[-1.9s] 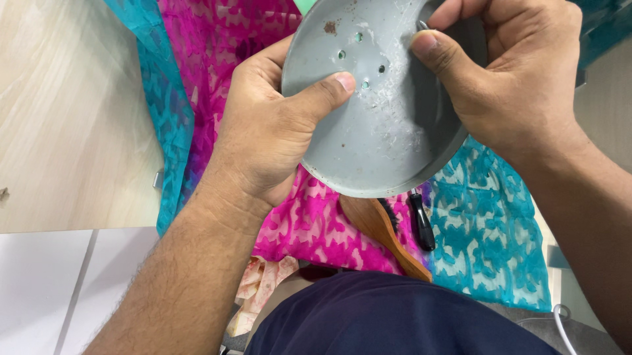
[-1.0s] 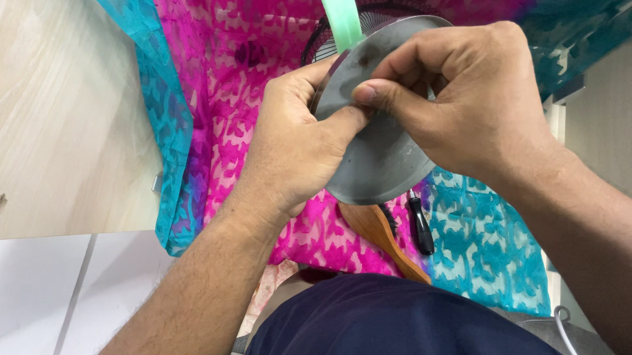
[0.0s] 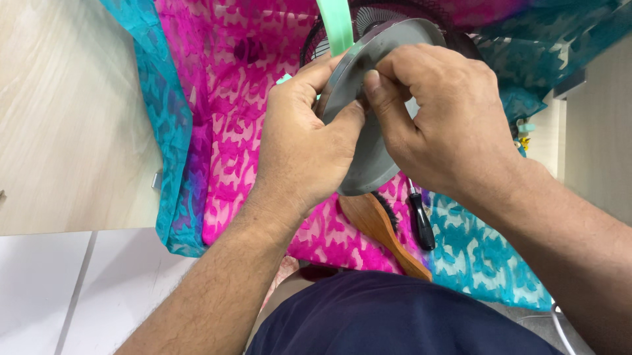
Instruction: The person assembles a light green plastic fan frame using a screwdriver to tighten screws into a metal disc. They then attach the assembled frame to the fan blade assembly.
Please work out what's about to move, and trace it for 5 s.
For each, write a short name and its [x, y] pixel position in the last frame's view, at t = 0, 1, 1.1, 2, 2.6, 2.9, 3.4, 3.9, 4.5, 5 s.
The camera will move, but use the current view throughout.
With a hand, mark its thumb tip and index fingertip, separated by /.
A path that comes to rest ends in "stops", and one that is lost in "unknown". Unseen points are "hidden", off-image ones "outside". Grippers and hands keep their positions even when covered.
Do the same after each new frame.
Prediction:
gray metal disc: [370, 108] [339, 121] [325, 101] [332, 86] [335, 80] [334, 81] [341, 81] [344, 83] [344, 91] [345, 94]
light green curved plastic frame: [339, 35] [287, 60] [273, 43] [284, 37] [294, 43] [296, 44] [308, 45] [314, 49] [316, 58] [316, 61]
black-handled screwdriver: [418, 211] [418, 201] [434, 195] [424, 131] [410, 144] [412, 142] [412, 152] [410, 157] [409, 166] [412, 174]
small metal screw: [341, 93] [316, 106] [302, 86] [312, 78] [320, 81] [320, 82] [328, 85] [331, 90] [331, 95] [332, 98]
left hand: [361, 99]/[370, 51] [325, 119]/[318, 82] [311, 102]/[306, 63] [312, 94]/[305, 48] [315, 95]/[315, 45] [314, 94]/[319, 47] [322, 94]/[329, 47] [325, 101]/[335, 56] [326, 104]/[340, 67] [323, 109]/[339, 68]
right hand: [369, 77]/[384, 87] [422, 223]/[432, 213] [444, 213]/[447, 205] [448, 170]/[448, 137] [437, 168]/[442, 133] [428, 173]/[444, 172] [412, 176]/[416, 179] [414, 170]/[417, 184] [405, 186]/[424, 198] [411, 170]/[412, 195]

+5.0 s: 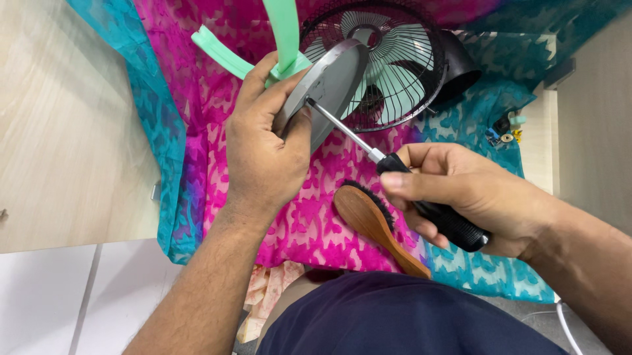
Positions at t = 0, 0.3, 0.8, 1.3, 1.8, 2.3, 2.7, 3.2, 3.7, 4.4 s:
gray metal disc: [321, 95] [325, 104] [309, 122] [312, 129] [314, 136] [312, 136] [307, 98] [321, 77] [317, 88] [323, 81]
light green curved plastic frame: [287, 64] [290, 70] [246, 71] [244, 77] [249, 83] [245, 83] [222, 50] [225, 28] [245, 34] [256, 35]
black-handled screwdriver: [393, 170] [402, 175] [450, 158] [450, 203] [433, 200] stops
small metal screw: [308, 100] [310, 106] [284, 114] [286, 121] [289, 127] [287, 128] [272, 93] [281, 70] [289, 79] [298, 77]
left hand: [301, 111]/[311, 69] [304, 118]/[313, 78] [290, 121]/[287, 104] [291, 128]/[287, 108] [292, 134]/[290, 117] [289, 132]/[286, 117] [277, 102]/[271, 81] [285, 80]/[278, 51] [292, 84]/[290, 60] [299, 90]/[290, 53]
right hand: [394, 165]/[399, 191] [400, 151]/[387, 197] [442, 153]/[439, 182] [442, 200]/[462, 208] [497, 152]/[506, 141] [505, 150]/[508, 147] [490, 106]/[488, 101] [339, 75]/[333, 71] [329, 81]/[326, 77] [327, 75]/[335, 70]

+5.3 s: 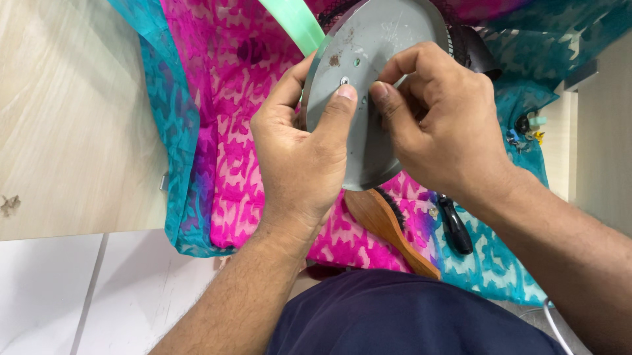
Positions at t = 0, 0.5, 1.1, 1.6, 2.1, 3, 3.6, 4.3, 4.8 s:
gray metal disc: [371, 89] [374, 88] [376, 72] [376, 78] [389, 88] [367, 94] [379, 82] stops
light green curved plastic frame: [306, 34] [311, 45] [325, 46] [323, 45] [344, 52] [291, 43] [272, 25] [287, 27] [305, 30]
small metal screw: [345, 81] [353, 87] [360, 87] [359, 84] [375, 98] [338, 80] [335, 61] [341, 65] [352, 71]
small metal screw: hidden hidden hidden hidden hidden hidden [433, 54] [400, 78] [375, 95]
left hand: [347, 93]/[338, 57] [354, 104]/[338, 57] [358, 104]/[353, 54] [356, 102]/[349, 53] [370, 116]/[372, 67] [337, 91]/[326, 57] [324, 77]/[330, 50] [328, 77]/[335, 58] [339, 77]/[347, 55]
right hand: [377, 87]/[390, 82] [381, 83]/[386, 80] [386, 86]/[392, 77] [390, 84]/[396, 84] [398, 91]/[394, 95] [446, 51]/[440, 51] [445, 53]/[439, 56] [397, 91]/[396, 89] [380, 96]/[379, 91]

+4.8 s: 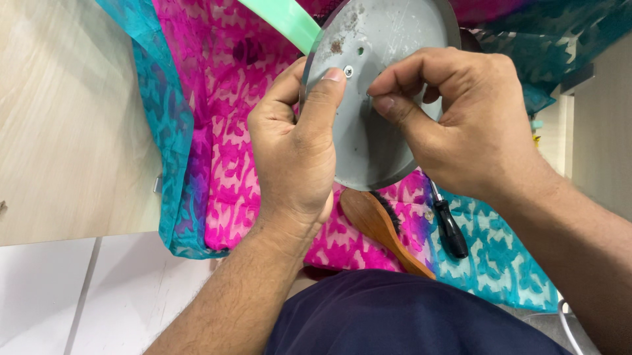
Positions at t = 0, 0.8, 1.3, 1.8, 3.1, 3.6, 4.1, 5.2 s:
gray metal disc: [373, 87] [373, 83] [383, 76] [382, 71] [330, 104] [330, 104] [334, 80] [375, 75]
light green curved plastic frame: [299, 30] [303, 31] [325, 42] [309, 37] [232, 59] [236, 57] [231, 39] [317, 33]
black-handled screwdriver: [443, 212] [443, 212] [443, 212] [443, 212] [443, 212] [443, 212] [473, 222] [470, 145]
small metal screw: [348, 71] [351, 73] [365, 78] [357, 74] [298, 95] [297, 93] [296, 71] [351, 70]
small metal screw: [371, 96] hidden hidden hidden [319, 107] [320, 106] [321, 84] [365, 86]
left hand: [334, 77]/[343, 55] [336, 75]/[349, 61] [358, 89]/[355, 64] [349, 82]/[347, 60] [285, 97]/[294, 85] [285, 95]/[294, 83] [288, 78]/[292, 65] [354, 95]/[337, 47]
right hand: [376, 96]/[374, 91] [379, 94]/[380, 90] [387, 97]/[390, 113] [375, 96]/[387, 91] [388, 218]/[403, 201] [409, 205]/[426, 204] [464, 232]/[479, 227] [480, 173]/[489, 137]

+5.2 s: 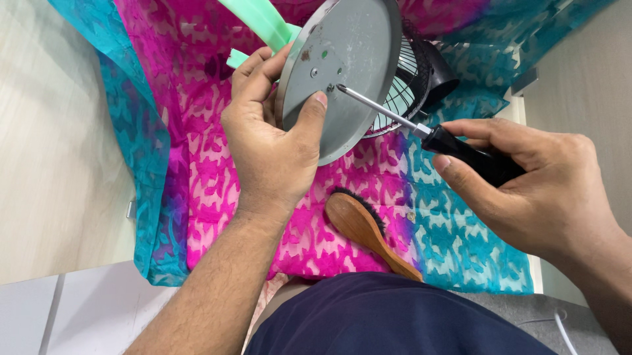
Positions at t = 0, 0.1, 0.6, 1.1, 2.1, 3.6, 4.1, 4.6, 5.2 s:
light green curved plastic frame: [276, 35] [275, 33] [285, 34] [295, 34] [308, 35] [307, 24] [303, 23] [301, 35] [293, 38]
black-handled screwdriver: [434, 139] [433, 140] [429, 144] [421, 147] [411, 156] [429, 159] [434, 158] [415, 166] [412, 164]
small metal screw: [314, 72] [314, 72] [316, 74] [320, 75] [327, 74] [327, 68] [323, 69] [321, 76] [314, 79]
left hand: [319, 97]/[298, 49] [319, 98]/[299, 49] [321, 101]/[303, 47] [318, 100]/[315, 52] [321, 97]/[331, 59] [317, 93]/[327, 53] [316, 93]/[325, 57] [312, 101]/[324, 57] [307, 105]/[314, 60]
right hand: [445, 167]/[450, 132] [445, 168]/[451, 133] [441, 170]/[447, 135] [424, 182]/[445, 153] [408, 193]/[427, 180] [408, 161]/[411, 202] [421, 144]/[404, 195] [408, 155]/[390, 196] [404, 158]/[399, 190]

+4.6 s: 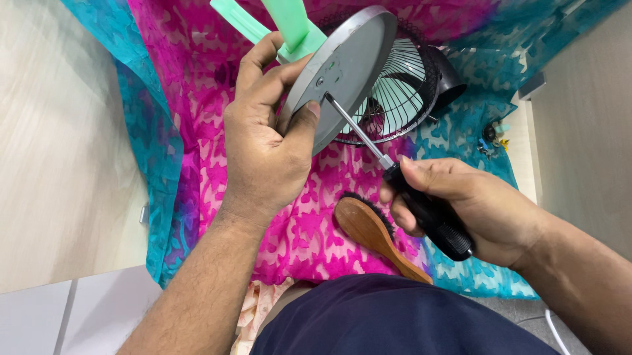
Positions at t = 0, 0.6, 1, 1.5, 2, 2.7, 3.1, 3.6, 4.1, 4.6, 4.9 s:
gray metal disc: [338, 81] [331, 85] [328, 89] [287, 137] [249, 180] [262, 184] stops
light green curved plastic frame: [298, 41] [291, 45] [289, 50] [261, 119] [258, 160] [289, 188] [278, 174] [309, 174] [412, 173] [464, 175] [432, 165]
black-handled screwdriver: [397, 176] [397, 173] [415, 175] [494, 181] [450, 214] [470, 221] stops
fan head with black cage: [397, 87] [397, 87] [397, 87] [397, 87] [397, 87] [397, 87] [397, 87] [397, 87] [397, 87] [397, 87] [415, 88]
left hand: [311, 106]/[322, 63] [307, 111]/[312, 66] [310, 109]/[313, 69] [271, 164]/[284, 127] [273, 204]/[276, 172] [276, 208]/[274, 183] [271, 190]/[263, 170] [295, 224]/[302, 208] [309, 176]/[292, 158] [339, 104]/[314, 126] [350, 102]/[358, 111]
right hand: [409, 158]/[392, 200] [406, 161]/[401, 193] [408, 146]/[399, 195] [484, 162]/[475, 179] [434, 214]/[457, 222] [415, 106]/[394, 130] [452, 122]/[380, 135] [395, 141]/[388, 143] [488, 98]/[493, 99] [514, 78]/[513, 86] [514, 85]/[509, 96]

